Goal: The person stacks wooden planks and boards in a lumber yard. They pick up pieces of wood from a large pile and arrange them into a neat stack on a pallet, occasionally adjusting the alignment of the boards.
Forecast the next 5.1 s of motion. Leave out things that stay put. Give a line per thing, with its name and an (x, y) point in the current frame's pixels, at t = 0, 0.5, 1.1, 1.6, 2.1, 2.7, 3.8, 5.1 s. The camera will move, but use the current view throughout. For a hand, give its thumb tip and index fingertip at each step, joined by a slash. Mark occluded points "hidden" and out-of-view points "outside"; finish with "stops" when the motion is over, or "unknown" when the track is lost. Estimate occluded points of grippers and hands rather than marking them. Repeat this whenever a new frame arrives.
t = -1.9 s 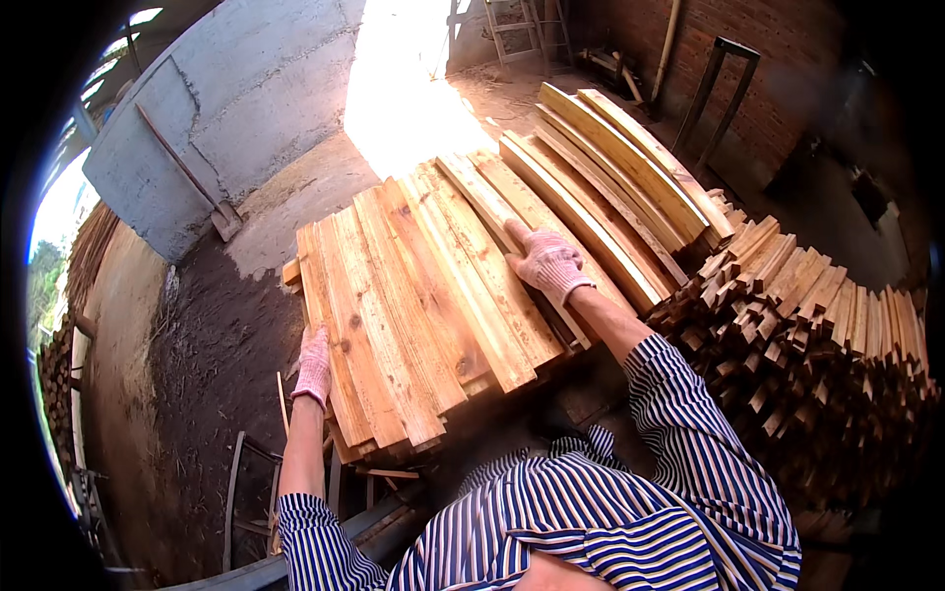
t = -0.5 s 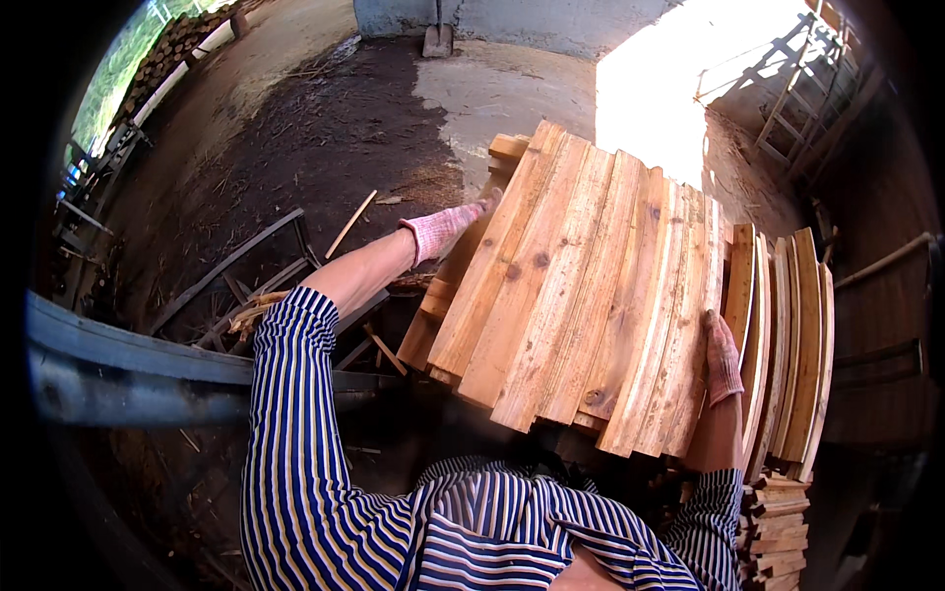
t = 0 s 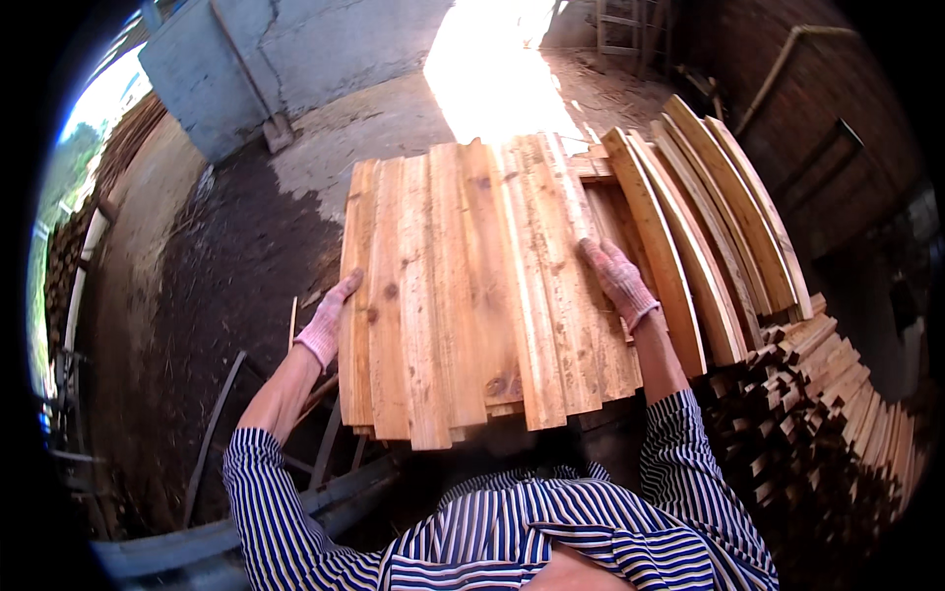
wide golden wooden plank: (657, 244) (657, 244) (657, 244) (682, 240) (598, 265) (578, 260) stops
orange-brown wooden plank: hidden (682, 255) (682, 255) (682, 255) (682, 255) (628, 255) (587, 259) (608, 258)
left hand: (360, 270)/(379, 278) (302, 187)/(329, 189) (311, 189)/(349, 203) (343, 260)/(362, 271) (353, 274)/(364, 280) (347, 276)/(357, 282) (326, 283)/(335, 287) (343, 275)/(352, 281)
right hand: (587, 243)/(601, 240) (569, 240)/(581, 239) (613, 238)/(628, 202) (682, 247)/(678, 219) (617, 229)/(626, 209) (637, 226)/(643, 215) (604, 222)/(610, 220) (685, 215)/(675, 212)

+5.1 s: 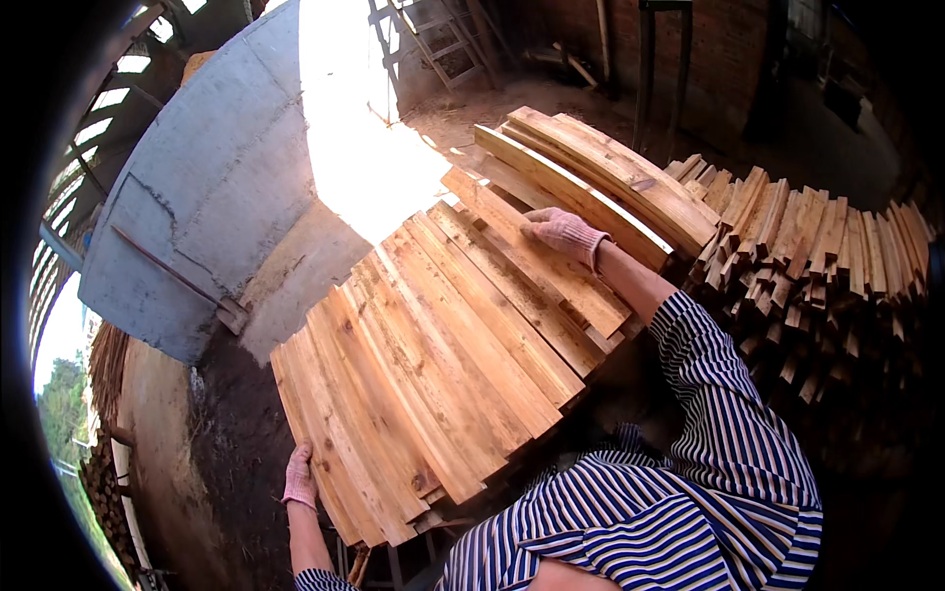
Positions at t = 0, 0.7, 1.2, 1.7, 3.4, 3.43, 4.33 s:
tan wooden plank: (537, 250) (543, 236) (563, 202) (549, 221) (546, 264) stops
light wooden plank: (579, 195) (579, 195) (579, 195) (579, 195) (561, 237) stops
brown wooden plank: hidden hidden hidden hidden (583, 211) (583, 211) (593, 193)
left hand: (306, 438)/(316, 438) (300, 450)/(313, 449) (301, 441)/(312, 438) (304, 436)/(316, 435) (306, 442)/(315, 439) (305, 443)/(313, 440) (427, 305)/(406, 270)
right hand: (520, 234)/(516, 234) (529, 241)/(527, 231) (547, 198)/(555, 183) (546, 234)/(543, 203) (538, 251)/(551, 227) (539, 245)/(544, 221) (586, 202)/(573, 170)

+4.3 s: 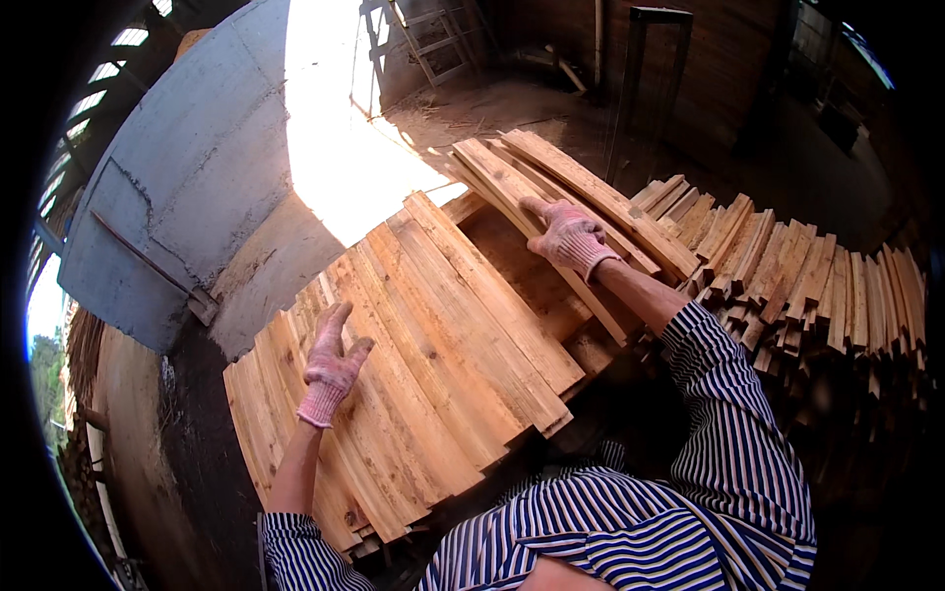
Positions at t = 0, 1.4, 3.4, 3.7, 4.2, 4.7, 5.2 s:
brown wooden plank: (546, 236) (548, 234) (537, 272) stops
thin wooden plank: (583, 207) (583, 207) (563, 241) (541, 267) stops
reddish wooden plank: (605, 197) (605, 197) (605, 197) (605, 197) (601, 188) (565, 243) (572, 247)
pinkish wooden plank: hidden hidden hidden (621, 208) (621, 208) (621, 208) (602, 223)
left hand: (363, 346)/(343, 308) (403, 515)/(386, 497) (488, 283)/(474, 245) (482, 283)/(473, 247) (482, 287)/(471, 254) (485, 284)/(477, 251) (486, 278)/(481, 245)
right hand: (538, 245)/(529, 205) (535, 232)/(523, 209) (559, 241)/(561, 225) (541, 263)/(542, 254) (593, 195)/(592, 174) (547, 241)/(545, 225) (577, 210)/(573, 215)

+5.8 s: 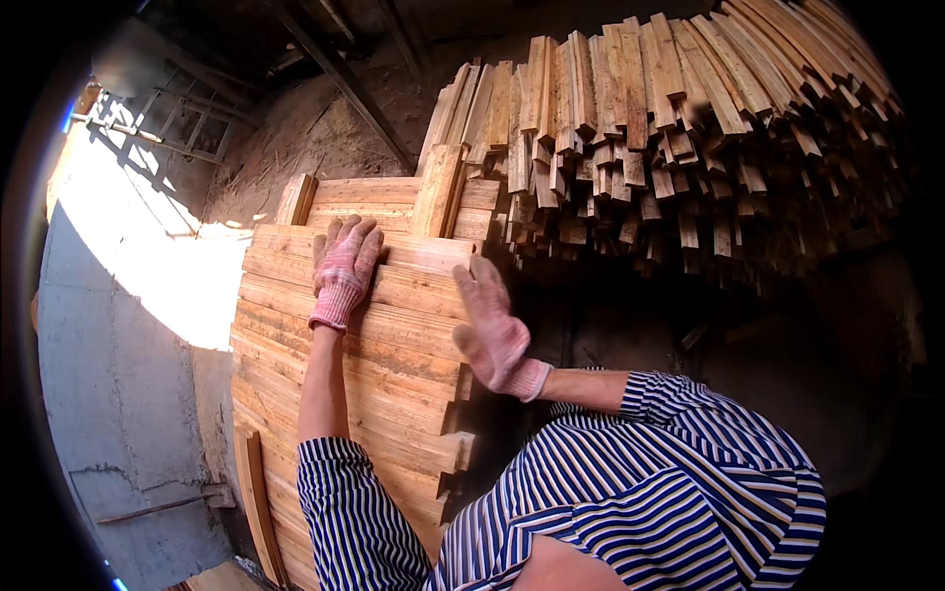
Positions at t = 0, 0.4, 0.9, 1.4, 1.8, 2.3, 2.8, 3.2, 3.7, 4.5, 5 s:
bundle of four wooden planks: (569, 96) (569, 96) (569, 96) (569, 96) (569, 96) (564, 89) (552, 76) (565, 103) (385, 60) (304, 265) (334, 281)
left hand: (381, 244)/(374, 226) (372, 240)/(367, 225) (364, 253)/(358, 235) (501, 104)/(491, 110) (581, 166)/(548, 142) (573, 139)/(545, 134) (556, 107)/(546, 125) (576, 85)/(572, 102) outside (195, 269)/(208, 247) (253, 282)/(273, 263)
right hand: (450, 329)/(460, 270) (439, 479)/(405, 458) (588, 168)/(603, 141) (619, 152)/(633, 123) (618, 138)/(641, 116) (576, 112)/(601, 102) (567, 107)/(585, 106) (566, 111)/(575, 114) (427, 96)/(423, 23) (316, 206)/(304, 170) (313, 293)/(299, 245)

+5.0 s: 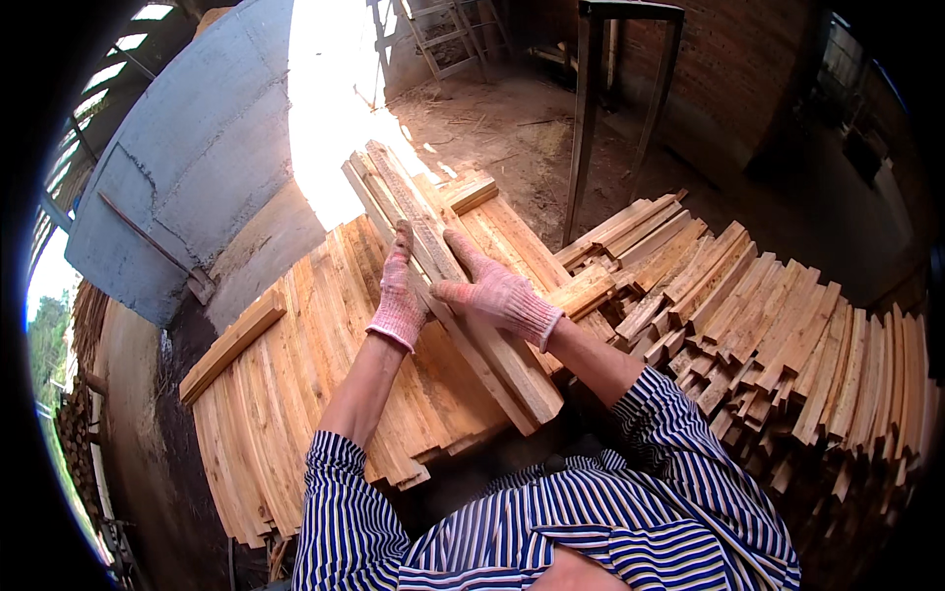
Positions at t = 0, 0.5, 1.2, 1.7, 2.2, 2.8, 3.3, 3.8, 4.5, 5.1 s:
pair of pale wooden planks: hidden hidden (742, 285) (731, 300) (726, 279) (587, 223) (553, 244) (556, 251) (537, 266) (537, 266)
left hand: (398, 226)/(423, 224) (409, 206)/(441, 228) (685, 294)/(667, 274) (683, 309)/(668, 293) (718, 251)/(698, 267) (502, 165)/(472, 155) (467, 219)/(443, 200) (527, 208)/(519, 211) (523, 204)/(512, 195) (298, 519)/(281, 516)
right hand: (432, 287)/(453, 236) (481, 250)/(499, 230) (728, 291)/(749, 291) (740, 297)/(738, 303) (725, 290)/(723, 285) (583, 246)/(592, 210) (616, 239)/(625, 215) (638, 297)/(636, 285) (613, 274)/(592, 280) (619, 245)/(598, 239)

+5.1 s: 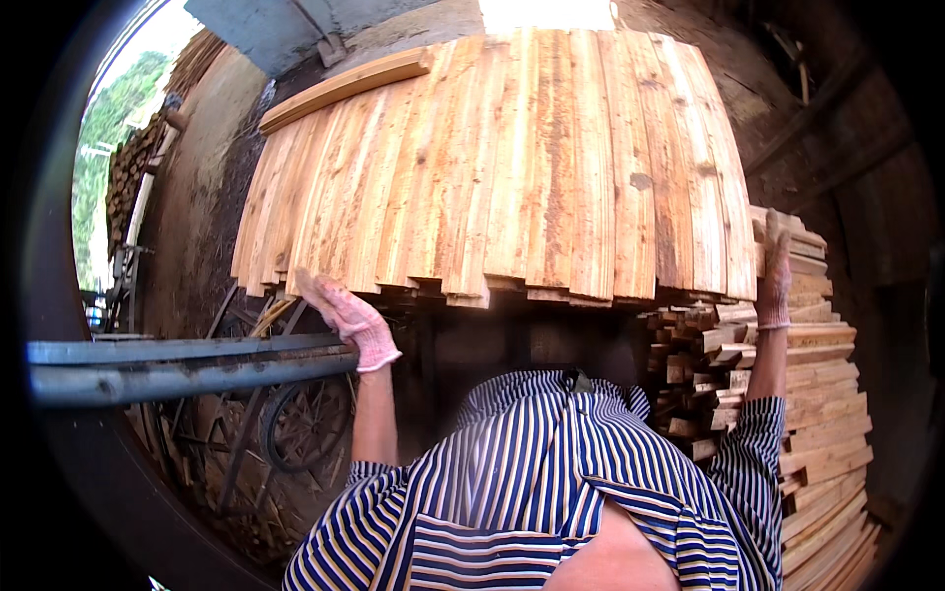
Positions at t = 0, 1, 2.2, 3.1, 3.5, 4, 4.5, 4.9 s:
pair of wooden spacer sticks: (343, 86) (343, 86) (343, 86) (353, 103) (375, 262) (311, 341) (343, 362) (383, 325)
left hand: (313, 284)/(297, 275) (303, 309)/(328, 303) (300, 271)/(315, 272) (217, 240)/(234, 232) (275, 175)/(295, 176) (279, 171)/(297, 172) (274, 176)/(294, 177) (269, 177)/(290, 177)
right hand: (790, 231)/(769, 211) (782, 209)/(768, 196) (805, 245)/(808, 252) (346, 105)/(345, 97) (326, 173)/(400, 145) (315, 335)/(340, 327) (362, 355)/(368, 351) (389, 320)/(398, 316)

